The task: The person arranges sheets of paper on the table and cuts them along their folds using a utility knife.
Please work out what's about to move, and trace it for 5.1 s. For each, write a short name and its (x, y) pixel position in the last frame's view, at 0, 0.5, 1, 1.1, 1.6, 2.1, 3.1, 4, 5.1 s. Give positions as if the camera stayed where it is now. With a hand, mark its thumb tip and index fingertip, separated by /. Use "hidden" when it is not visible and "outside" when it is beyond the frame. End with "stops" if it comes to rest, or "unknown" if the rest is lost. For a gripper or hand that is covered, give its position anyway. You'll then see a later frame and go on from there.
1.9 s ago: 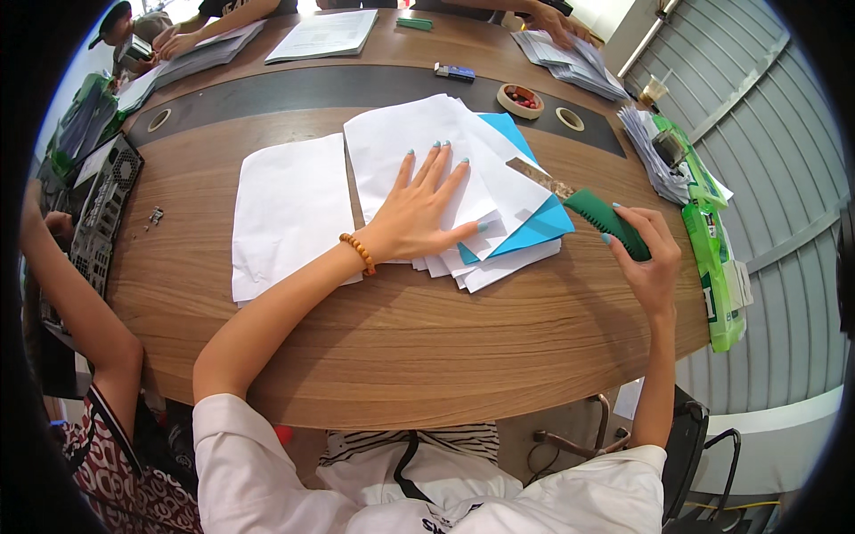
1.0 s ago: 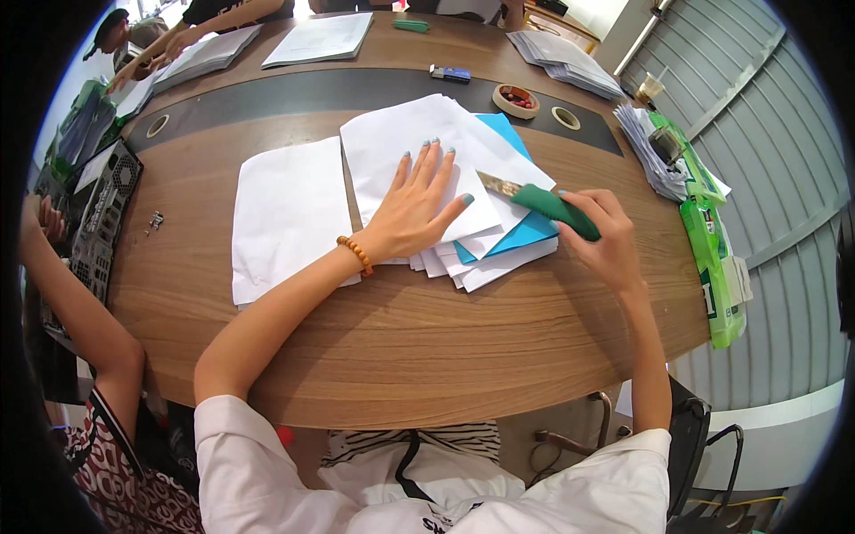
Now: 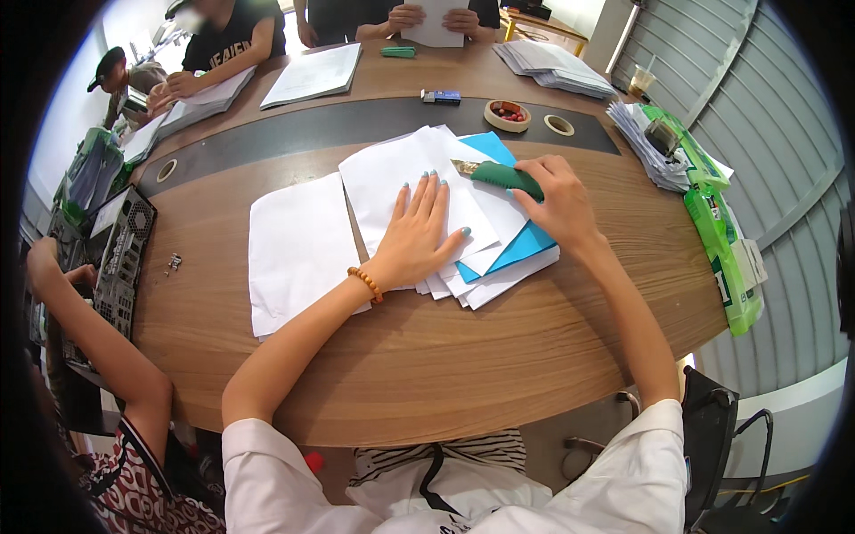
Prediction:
green utility knife: (492, 174) (472, 148) (478, 123) (470, 141) (481, 113) (370, 147) (514, 129) (591, 85) (533, 135)
folded white paper sheet: (410, 198) (410, 198) (410, 198) (410, 198) (424, 181) (320, 238) (307, 251) stops
folded white paper sheet: (497, 211) (497, 211) (497, 211) (497, 211) (497, 211) (497, 211) (465, 191) (451, 116) (446, 190)
right hand: (520, 192)/(521, 168) (493, 165)/(497, 144) (483, 153)/(496, 157) (475, 176)/(487, 178) (477, 170)/(486, 155) (375, 215)/(385, 199) (508, 170)/(536, 155) (555, 127)/(567, 125) (522, 179)/(534, 180)

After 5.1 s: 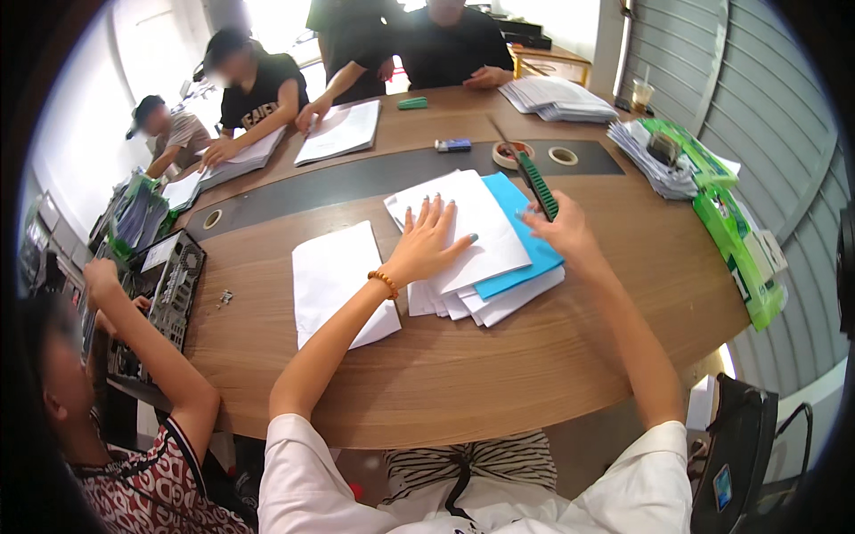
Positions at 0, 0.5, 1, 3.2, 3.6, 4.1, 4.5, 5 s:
green utility knife: (528, 171) (584, 301) (576, 303) (560, 285) (556, 279) (559, 273) (561, 268) (567, 257)
left hand: (469, 241)/(446, 200) (484, 267)/(473, 219) (482, 269)/(472, 220) (489, 276)/(471, 227) stops
right hand: (523, 212)/(535, 212) (600, 321)/(614, 301) (592, 325)/(608, 308) (591, 313)/(586, 282) (580, 305)/(575, 275) (585, 296)/(578, 267) (591, 285)/(579, 258) (598, 270)/(586, 245)

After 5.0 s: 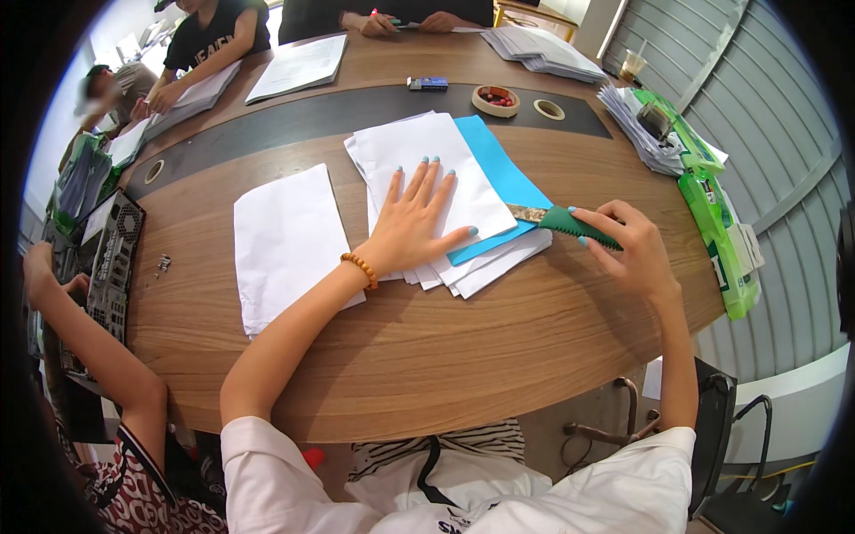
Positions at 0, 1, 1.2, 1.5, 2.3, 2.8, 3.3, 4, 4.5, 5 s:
green utility knife: (558, 220) (540, 216) (542, 216) (543, 216) (534, 205) (527, 194) (514, 177) (489, 137) (486, 100) (488, 104)
right hand: (592, 239)/(582, 210) (573, 234)/(560, 208) (576, 234)/(563, 207) (573, 234)/(563, 207) (563, 223)/(555, 198) (554, 213)/(549, 188) (537, 195)/(532, 171) (514, 154)/(509, 132) (487, 135)/(498, 138) (485, 160)/(495, 145)

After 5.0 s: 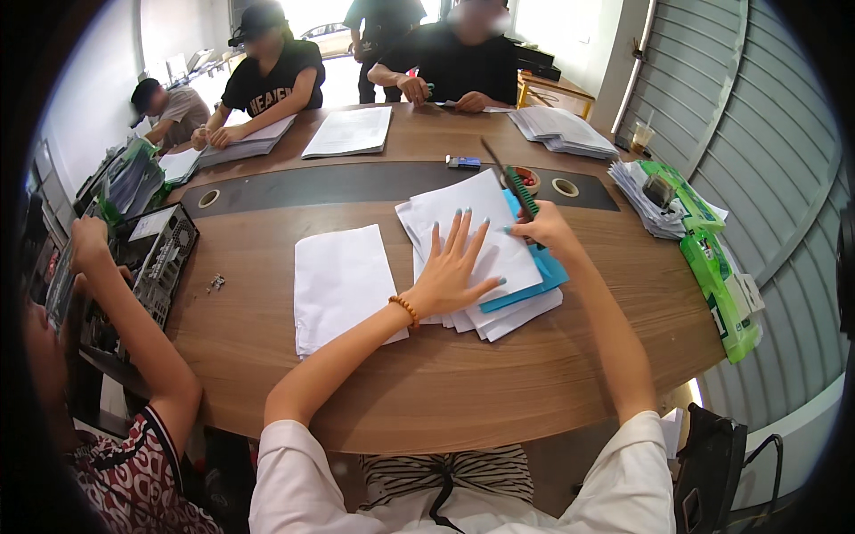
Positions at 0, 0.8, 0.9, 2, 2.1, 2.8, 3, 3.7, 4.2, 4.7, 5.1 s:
green utility knife: (514, 183) (382, 215) (378, 218) (538, 205) (539, 203) (498, 226) (506, 228) (551, 234) (633, 183) (540, 219) (533, 233)
folded white paper sheet: (474, 236) (342, 285) (340, 289) stops
folded blue paper sheet: (534, 264) (534, 264) (534, 264) (496, 248) (497, 247) (484, 175) (453, 186) (447, 204) (493, 163) (394, 159) (399, 168)
left hand: (497, 277)/(484, 218) (172, 112)/(176, 78) (179, 113)/(185, 75) (454, 257)/(445, 261) (456, 257)/(448, 260) (466, 210)/(477, 221) (466, 208)/(478, 216) (437, 184)/(467, 222) (466, 200)/(464, 193) (364, 171)/(366, 169) (364, 176)/(367, 173)
right hand: (510, 230)/(519, 218) (376, 265)/(387, 254) (377, 269)/(388, 258) (540, 248)/(557, 239) (540, 247)/(554, 237) (507, 254)/(525, 231) (521, 257)/(530, 233) (560, 246)/(556, 227) (585, 206)/(599, 204) (544, 238)/(557, 238) (546, 255)/(562, 243)

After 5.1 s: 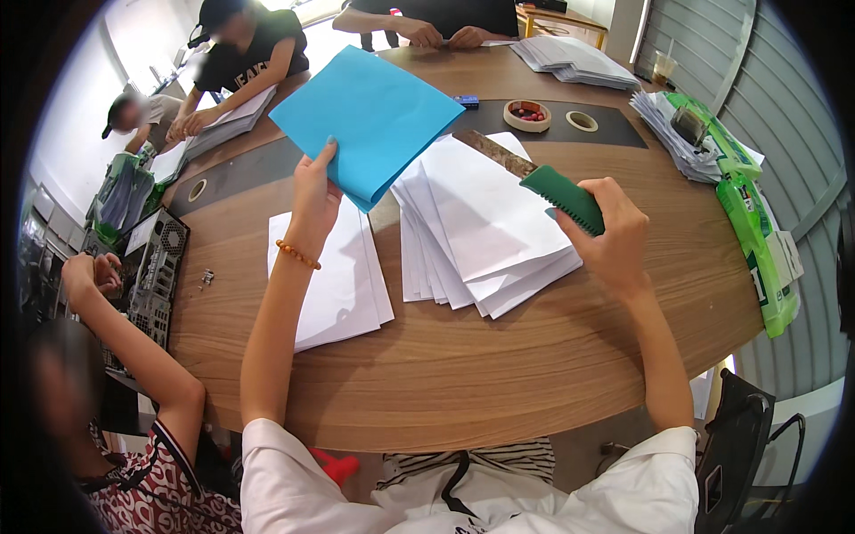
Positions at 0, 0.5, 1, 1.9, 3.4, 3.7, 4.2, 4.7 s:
green utility knife: (542, 183) (543, 184) (560, 174) (543, 187) (550, 202) (550, 198) (555, 194) (551, 203)
folded blue paper sheet: (366, 123) (406, 128) (403, 121) (397, 132) (377, 127) (382, 128) (391, 132) (392, 140)
left hand: (333, 137)/(340, 133) (361, 137)/(368, 136) (364, 135)/(370, 133) (356, 147)/(364, 145) (333, 139)/(343, 144) (337, 138)/(347, 143) (346, 144)/(359, 146) (348, 150)/(359, 152)
right hand: (560, 211)/(580, 195) (557, 212)/(581, 195) (573, 202)/(599, 185) (561, 214)/(583, 198) (573, 220)/(591, 201) (572, 218)/(589, 201) (573, 216)/(593, 199) (573, 224)/(590, 204)

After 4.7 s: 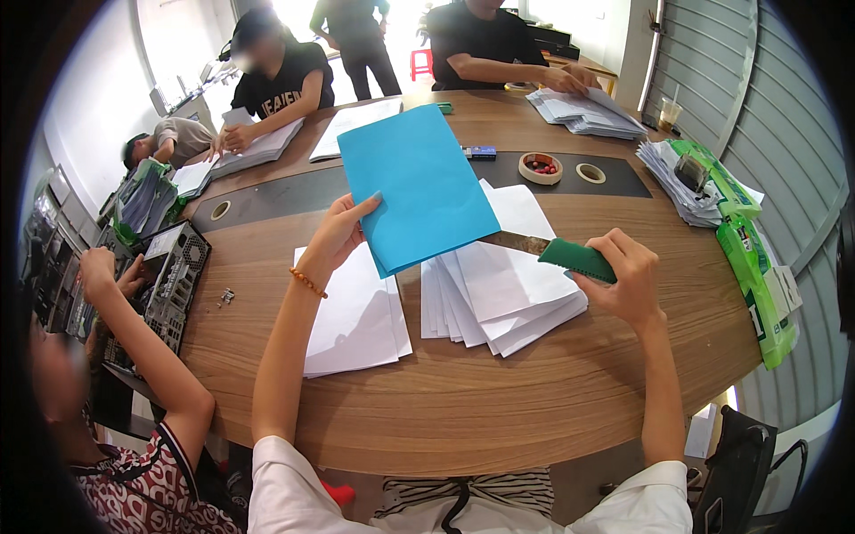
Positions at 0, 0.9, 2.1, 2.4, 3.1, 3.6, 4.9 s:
green utility knife: (558, 252) (553, 244) (539, 252) (540, 243) (513, 192) (496, 190) (367, 259)
folded blue paper sheet: (417, 188) (448, 214) (457, 240) (457, 240) (457, 240) (457, 240) (350, 303)
left hand: (376, 194)/(385, 196) (407, 220)/(412, 230) (501, 264)/(476, 225) (501, 264)/(477, 225) (503, 266)/(479, 228) (480, 246)/(470, 214) (315, 312)/(297, 319)
right hand: (578, 271)/(594, 252) (570, 267)/(587, 251) (556, 269)/(568, 254) (554, 257)/(568, 244) (524, 203)/(540, 192) (495, 225)/(506, 219) (388, 300)/(405, 291)

